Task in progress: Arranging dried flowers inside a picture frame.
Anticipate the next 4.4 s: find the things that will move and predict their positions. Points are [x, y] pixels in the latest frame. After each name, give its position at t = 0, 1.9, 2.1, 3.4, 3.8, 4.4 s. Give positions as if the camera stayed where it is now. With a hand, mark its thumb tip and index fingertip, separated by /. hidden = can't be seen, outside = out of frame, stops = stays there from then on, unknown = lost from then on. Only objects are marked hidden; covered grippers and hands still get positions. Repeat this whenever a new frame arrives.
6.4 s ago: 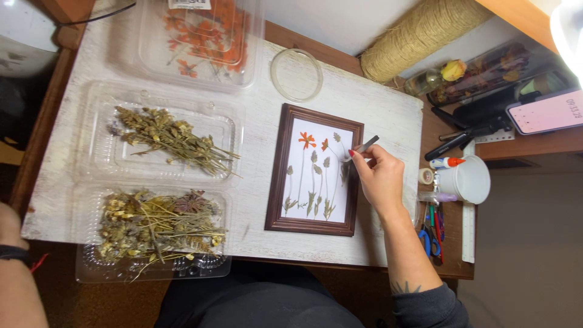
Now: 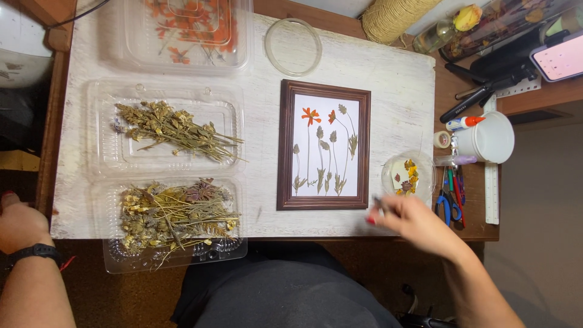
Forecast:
metal tweezers: [379, 205] hidden hidden [215, 166] [195, 171] [194, 169]
right hand: [372, 219]/[377, 223] [398, 196]/[385, 196] [422, 183]/[399, 190] [206, 182]/[208, 172] [192, 187]/[193, 181] [188, 188]/[187, 183]

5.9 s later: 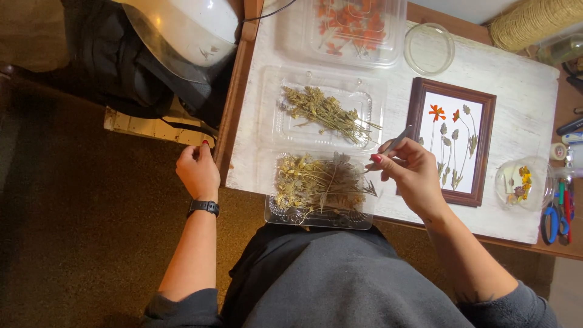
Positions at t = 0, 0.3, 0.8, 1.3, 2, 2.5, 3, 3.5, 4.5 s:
metal tweezers: [390, 149] [456, 157] [526, 207] [523, 195] [509, 184] [509, 183] [494, 174] [472, 166] [467, 159]
dried sprig with bud and narrow leaves: [366, 182] [409, 169] [469, 200] [465, 195] [455, 188] [453, 187] [434, 178] [416, 167] [416, 163]
left hand: [203, 142]/[204, 149] [204, 144]/[203, 151] [197, 155]/[193, 159] [198, 150]/[201, 154] [194, 154]/[191, 155] [192, 155]/[191, 159] stops
right hand: [379, 158]/[381, 154] [441, 161]/[445, 157] [513, 203]/[520, 202] [508, 191]/[514, 191] [495, 180]/[497, 181] [494, 180]/[497, 180] [482, 170]/[484, 169] [461, 162]/[463, 162] [455, 155]/[459, 158]

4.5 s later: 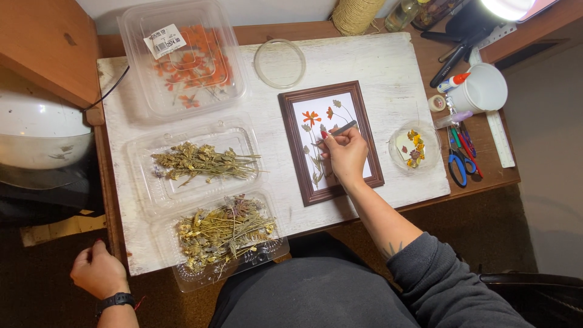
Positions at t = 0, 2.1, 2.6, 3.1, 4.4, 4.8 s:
metal tweezers: [337, 133] [409, 116] [407, 119] [388, 130] stops
right hand: [326, 134]/[331, 135] [398, 122]/[402, 116] [398, 126]/[402, 120] [379, 137]/[383, 133] stops

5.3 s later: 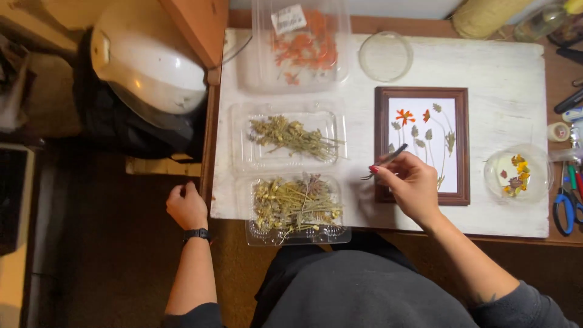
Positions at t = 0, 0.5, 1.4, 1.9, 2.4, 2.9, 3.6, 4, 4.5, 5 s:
metal tweezers: [386, 160] [346, 164] [331, 153] [495, 136] [503, 136] [491, 132] [490, 132] [489, 132] [488, 108] [474, 112]
dried sprig with bud and long thin stem: hidden hidden [290, 192] [448, 174] [480, 175] [468, 176] [465, 175] [469, 177] [470, 170] [470, 170]
right hand: [380, 168]/[383, 163] [332, 174]/[336, 168] [322, 162]/[324, 158] [486, 141]/[488, 136] [492, 143]/[493, 139] [480, 140]/[481, 137] [478, 141]/[479, 137] [477, 141]/[480, 136] [476, 119]/[484, 115] [462, 121]/[474, 121]

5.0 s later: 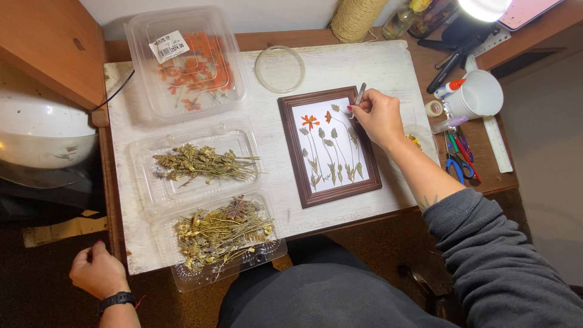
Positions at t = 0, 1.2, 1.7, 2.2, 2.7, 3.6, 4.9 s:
metal tweezers: [358, 97] [397, 105] [392, 109] [378, 114] [380, 87] [380, 85] [378, 133]
dried sprig with curved stem and leaf cluster: [348, 119] [368, 104] [360, 107] [355, 109] [356, 95] [347, 97] [347, 97]
right hand: [352, 107]/[361, 105] [384, 101]/[389, 103] [380, 104]/[385, 107] [372, 108]/[376, 110] [370, 81]/[376, 83] [366, 98]/[375, 93] [368, 137]/[375, 139]

